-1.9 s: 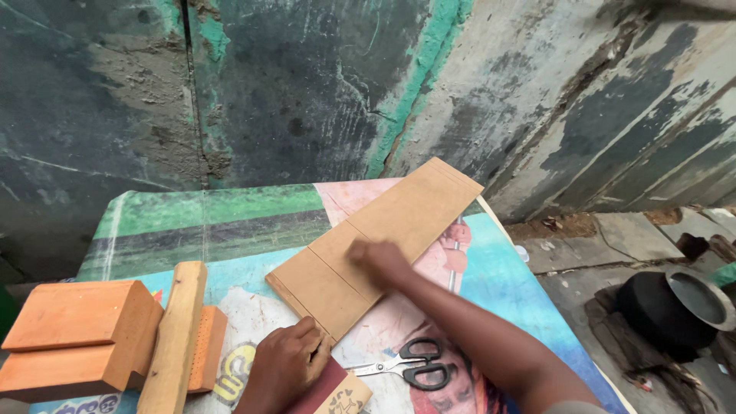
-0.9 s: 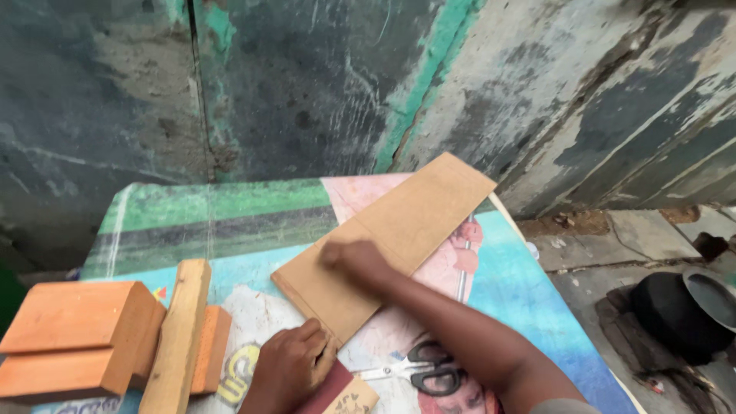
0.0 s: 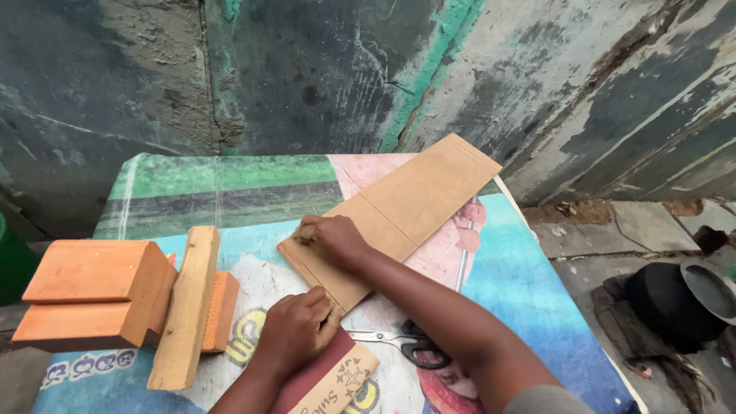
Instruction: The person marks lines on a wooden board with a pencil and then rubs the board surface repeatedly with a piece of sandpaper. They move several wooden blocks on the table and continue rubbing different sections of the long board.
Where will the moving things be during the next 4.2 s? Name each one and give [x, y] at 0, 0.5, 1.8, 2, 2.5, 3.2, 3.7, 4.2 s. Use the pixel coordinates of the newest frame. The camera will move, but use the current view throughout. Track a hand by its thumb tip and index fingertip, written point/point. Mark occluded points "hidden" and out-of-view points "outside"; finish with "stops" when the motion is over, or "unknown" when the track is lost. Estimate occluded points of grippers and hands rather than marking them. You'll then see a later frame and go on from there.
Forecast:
long grooved wooden board: [392, 219] [415, 238] [414, 241] [414, 242] [414, 242] [415, 243] [419, 243] [412, 241]
small piece of sandpaper: [301, 236] [345, 292] [398, 324] [355, 290] [378, 315] [354, 301] [398, 334] [378, 312]
left hand: [335, 312]/[326, 315] [315, 290]/[311, 287] [314, 293]/[312, 288] [313, 292]/[310, 288] [313, 291]/[312, 290] [315, 292]/[311, 295] [318, 294]/[315, 293] [319, 306]/[327, 286]
right hand: [310, 241]/[302, 241] [359, 302]/[342, 297] [409, 328]/[397, 326] [361, 295]/[352, 295] [384, 322]/[376, 320] [359, 309]/[353, 306] [406, 342]/[397, 342] [385, 320]/[377, 320]

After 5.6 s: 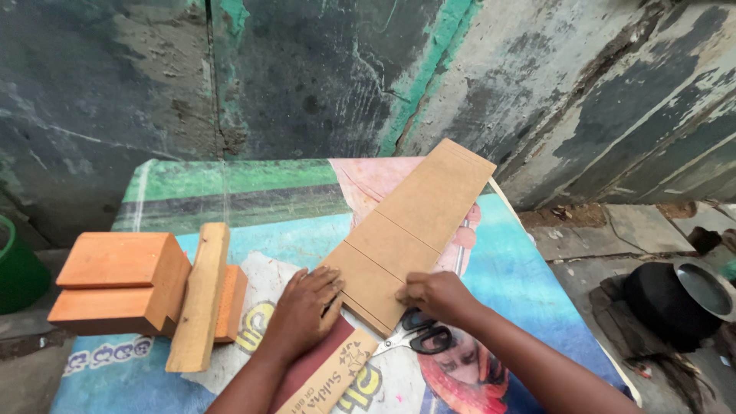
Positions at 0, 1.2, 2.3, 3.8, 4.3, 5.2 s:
small piece of sandpaper: [401, 296] [405, 279] [365, 232] [426, 264] [409, 239] [441, 250]
right hand: [408, 300]/[404, 296] [406, 286]/[409, 285] [368, 235]/[370, 234] [428, 266]/[428, 270] [408, 242]/[411, 244] [442, 255]/[442, 255]

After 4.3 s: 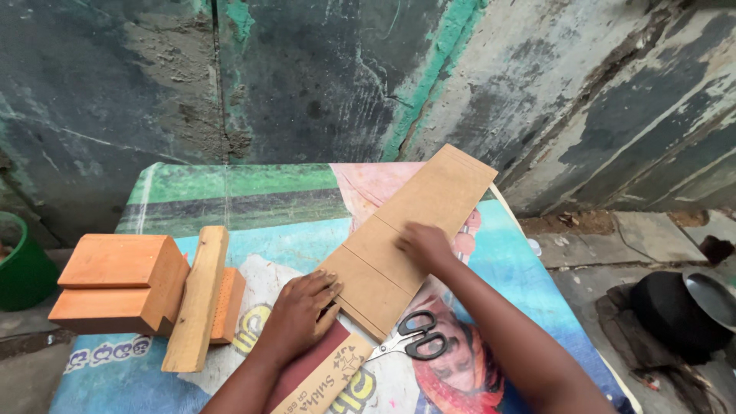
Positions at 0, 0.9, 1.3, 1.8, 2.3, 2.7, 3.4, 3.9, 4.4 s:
small piece of sandpaper: [401, 243] [433, 254] hidden hidden hidden [360, 298] [432, 199] hidden hidden
right hand: [401, 245]/[403, 248] [434, 258]/[435, 258] [420, 289]/[417, 286] [419, 283]/[417, 279] [410, 273]/[403, 267] [388, 291]/[384, 286] [430, 208]/[426, 206] [417, 198]/[416, 200] [391, 199]/[390, 198]

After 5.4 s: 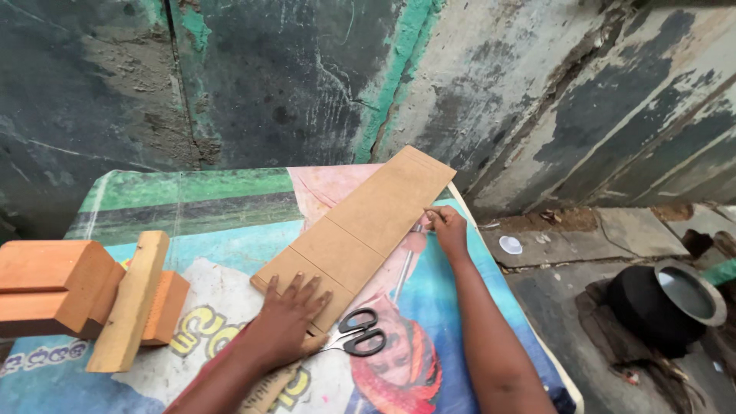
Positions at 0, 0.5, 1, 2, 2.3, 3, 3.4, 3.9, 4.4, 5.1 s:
long grooved wooden board: [357, 239] [338, 211] [334, 209] [333, 222] [338, 231] [336, 235] stops
small piece of sandpaper: [429, 214] [429, 218] [437, 216] [451, 201] [466, 212] [356, 254] [308, 283] [327, 274] [351, 265] [375, 264]
left hand: [323, 341]/[326, 293] [266, 279]/[267, 258] [334, 226]/[310, 197] [337, 251]/[320, 219] [334, 265]/[319, 230] [280, 223]/[287, 216] [281, 223]/[288, 217] [282, 224]/[291, 219] stops
right hand: [430, 213]/[427, 210] [432, 211]/[427, 210] [443, 206]/[441, 212] [452, 196]/[455, 200] [465, 207]/[472, 212] [360, 257]/[355, 256] [326, 288]/[320, 285] [343, 280]/[339, 280] [361, 275]/[360, 276] [375, 267]/[374, 267]

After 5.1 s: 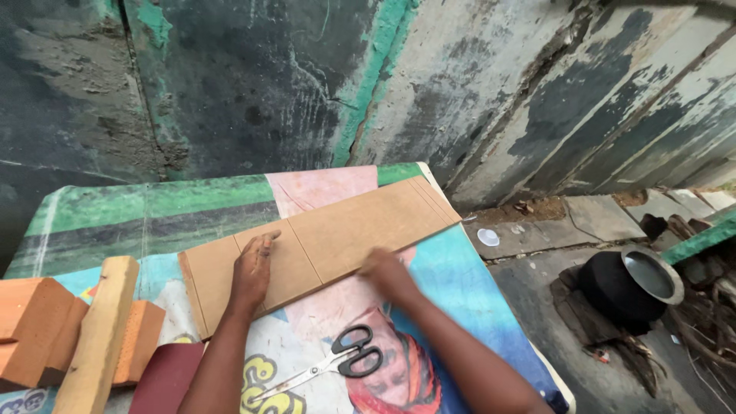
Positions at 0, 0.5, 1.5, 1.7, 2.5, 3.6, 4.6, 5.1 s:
small piece of sandpaper: [363, 271] hidden hidden hidden [436, 224] hidden hidden [431, 198]
right hand: [364, 274]/[362, 275] [344, 281]/[339, 277] [372, 255]/[368, 255] [361, 269]/[357, 267] [432, 222]/[430, 220] [398, 238]/[395, 235] [412, 209]/[411, 206] [425, 199]/[424, 201]

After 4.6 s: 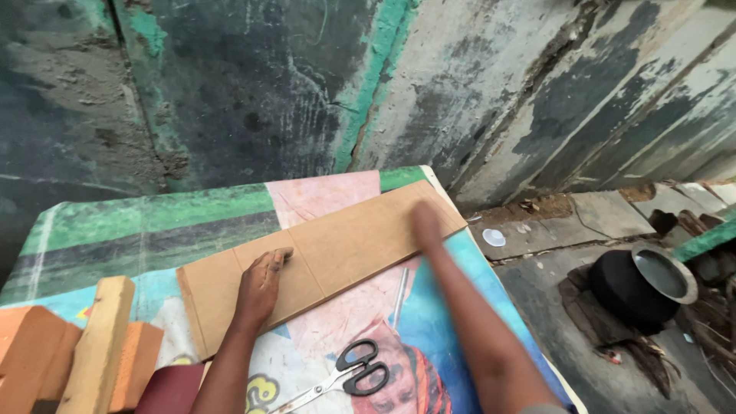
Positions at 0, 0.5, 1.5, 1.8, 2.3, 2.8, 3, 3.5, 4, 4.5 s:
small piece of sandpaper: hidden [436, 204] [433, 201] [403, 224] [448, 202] [447, 214] [445, 213] [440, 212] hidden hidden
right hand: [418, 215]/[416, 212] [431, 205]/[429, 206] [434, 196]/[432, 194] [403, 218]/[403, 218] [451, 200]/[455, 191] [443, 214]/[446, 213] [377, 230]/[376, 229] [438, 205]/[436, 202] [428, 208]/[427, 207] [360, 237]/[356, 231]

